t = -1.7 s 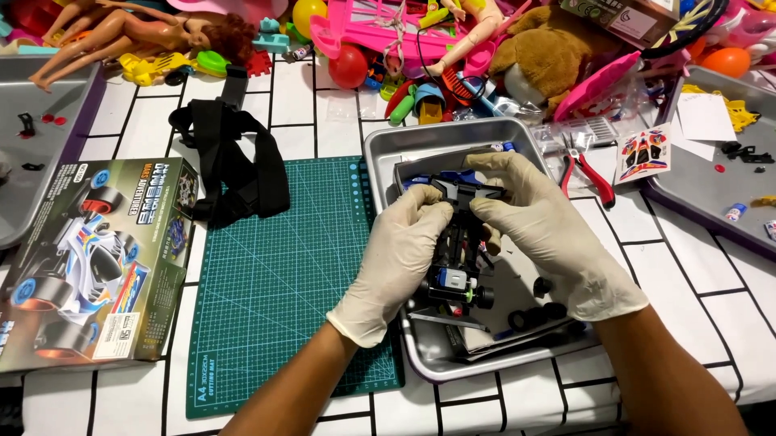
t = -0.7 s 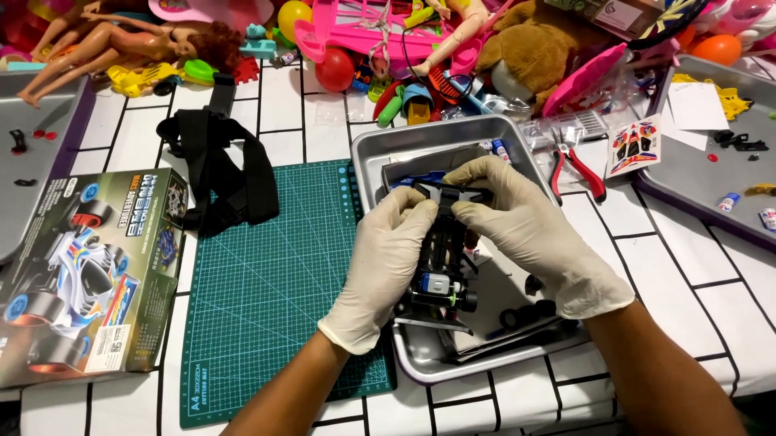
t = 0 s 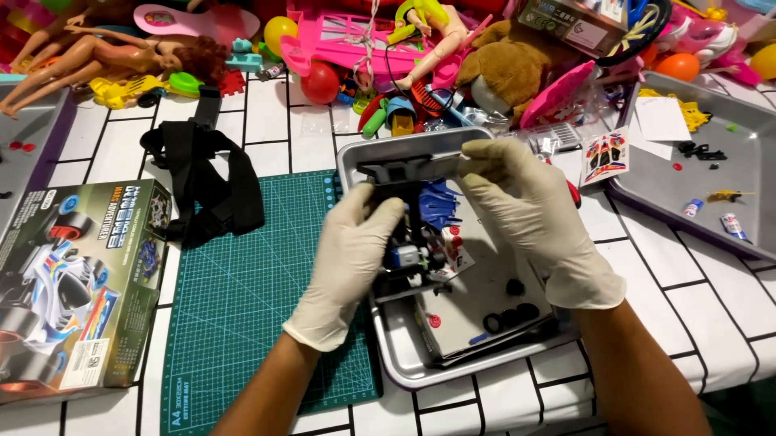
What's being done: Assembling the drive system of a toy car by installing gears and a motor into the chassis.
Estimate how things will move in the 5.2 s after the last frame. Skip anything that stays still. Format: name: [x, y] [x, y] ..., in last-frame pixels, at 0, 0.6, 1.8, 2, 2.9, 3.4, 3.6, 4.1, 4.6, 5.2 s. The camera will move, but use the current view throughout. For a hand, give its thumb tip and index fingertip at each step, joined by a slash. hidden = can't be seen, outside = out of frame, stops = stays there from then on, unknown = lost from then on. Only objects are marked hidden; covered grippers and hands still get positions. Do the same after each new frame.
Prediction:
black toy car chassis: [403, 228] [361, 201] [368, 209] [372, 212] [405, 234] [424, 234] [426, 235] [427, 232] [433, 236] [433, 237]
thin metal axle: hidden hidden [421, 235] [426, 231] [421, 196] [436, 199] [438, 203] [431, 197] [437, 204] [439, 205]
left hand: [397, 199]/[405, 183] [346, 196]/[342, 163] [363, 189]/[359, 158] [361, 185]/[352, 158] [409, 198]/[408, 188] [416, 214]/[409, 204] [420, 215]/[411, 200] [418, 212]/[406, 195] [428, 222]/[416, 205] [425, 219]/[410, 202]
right hand: [465, 181]/[462, 157] [442, 242]/[429, 237] [443, 231]/[437, 228] [444, 233]/[446, 230] [453, 195]/[442, 194] [453, 199]/[464, 200] [456, 200]/[470, 199] [457, 196]/[470, 183] [456, 199]/[462, 200] [456, 205]/[464, 204]

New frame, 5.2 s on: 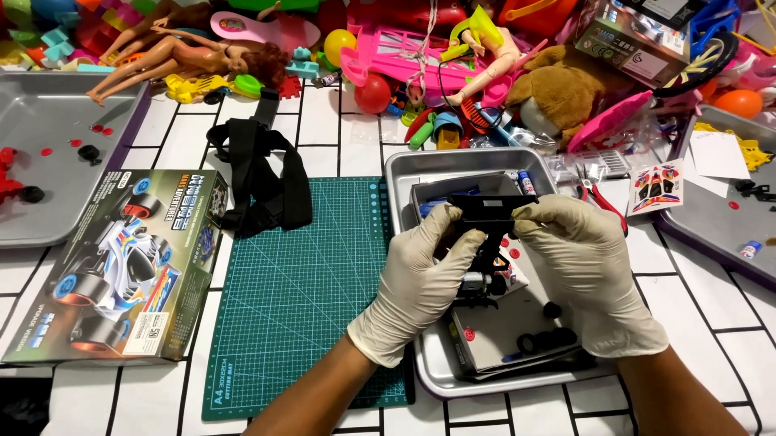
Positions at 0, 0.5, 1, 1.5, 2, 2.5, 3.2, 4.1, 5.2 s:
black toy car chassis: [483, 251] [479, 247] [479, 251] [450, 228] [428, 217] [445, 232] [466, 247] stops
thin metal axle: [487, 220] [482, 216] [480, 218] [449, 188] [426, 175] [446, 190] [466, 210] stops
black toy wheel: [552, 310] [552, 310] [552, 310] [552, 310] [552, 310] [545, 224] [500, 211] stops
left hand: [476, 233]/[463, 215] [472, 229]/[463, 204] [464, 224]/[444, 210] [434, 201]/[414, 195] [416, 186]/[396, 182] [433, 200]/[415, 194] [455, 220]/[436, 213] stops
right hand: [504, 222]/[513, 222] [517, 223]/[518, 213] [503, 219]/[511, 221] [507, 213]/[506, 202] [540, 300]/[531, 283] [541, 242]/[532, 218] [484, 221]/[501, 204] [485, 217]/[494, 201] [488, 215]/[498, 204]

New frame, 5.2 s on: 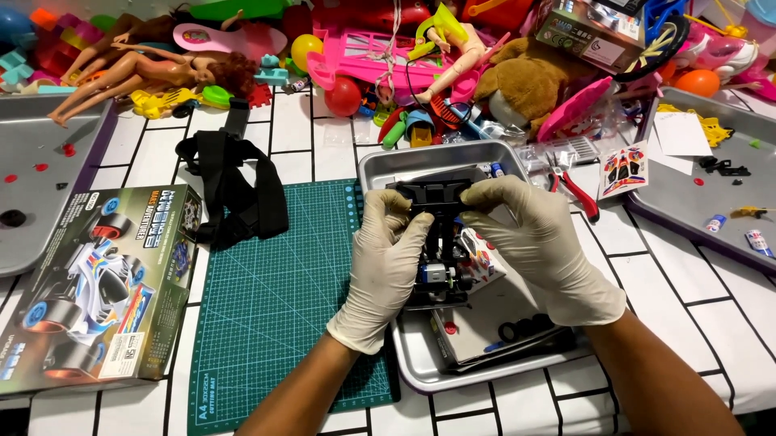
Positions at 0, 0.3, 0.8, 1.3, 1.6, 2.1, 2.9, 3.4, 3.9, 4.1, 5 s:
black toy car chassis: [438, 243] [438, 244] [413, 226] [401, 223] [397, 219] [395, 183] [467, 203] [439, 169] [425, 166] stops
black toy wheel: [468, 203] [467, 207] [429, 182] [408, 174] [400, 169] hidden hidden [412, 202] [404, 201] stops
black toy wheel: [524, 328] [524, 328] [520, 311] [516, 293] [514, 282] hidden hidden hidden [454, 206] stops
left hand: [423, 216]/[404, 212] [424, 216]/[401, 210] [397, 198]/[374, 175] [384, 196]/[365, 176] [376, 190]/[365, 182] [377, 189]/[331, 133] [477, 233]/[464, 175] [460, 212]/[433, 161] [449, 205]/[418, 158] [441, 206]/[412, 159] [441, 206]/[413, 155]
right hand: [458, 210]/[466, 200] [458, 219]/[470, 205] [513, 328]/[505, 312] [519, 327]/[510, 315] [527, 295]/[513, 295] [468, 191]/[456, 187] [486, 163]/[484, 158] [475, 171]/[477, 154] [455, 204]/[450, 185] [456, 215]/[451, 196] [456, 219]/[451, 201]

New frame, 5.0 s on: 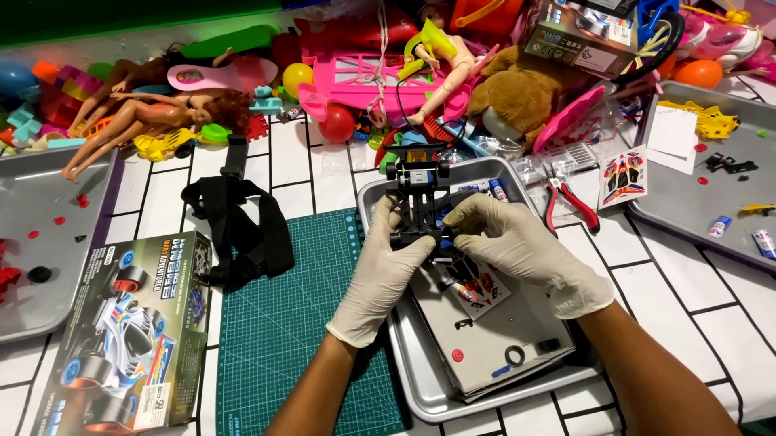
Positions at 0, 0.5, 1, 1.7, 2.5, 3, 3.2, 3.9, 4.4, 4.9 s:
black rubber tire ring: [514, 355] [514, 355] [514, 355] [514, 355] [514, 355] [514, 355] [500, 326] [452, 226] stops
left hand: [436, 238]/[406, 186] [435, 238]/[403, 185] [438, 239]/[408, 186] [436, 236]/[406, 185] [440, 237]/[409, 177] [425, 232]/[401, 188] stops
right hand: [452, 244]/[447, 227] [454, 238]/[444, 225] [452, 239]/[444, 226] [450, 239]/[447, 226] [448, 240]/[444, 227] [491, 333]/[495, 316] [501, 368]/[506, 349] [446, 236]/[449, 217] [454, 239]/[452, 218] [452, 241]/[449, 216]

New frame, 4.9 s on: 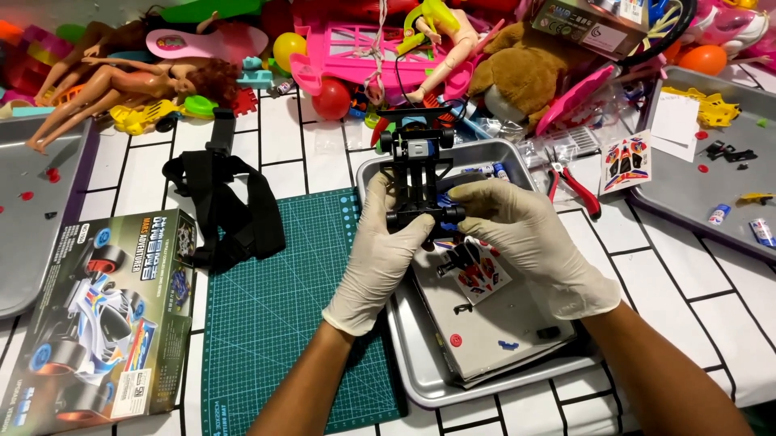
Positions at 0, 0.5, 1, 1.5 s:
black toy wheel: [394, 222] [401, 226] [405, 231] [408, 231]
left hand: [429, 215]/[408, 170] [446, 221]/[430, 178] [445, 224]/[433, 188] [443, 223]/[435, 194]

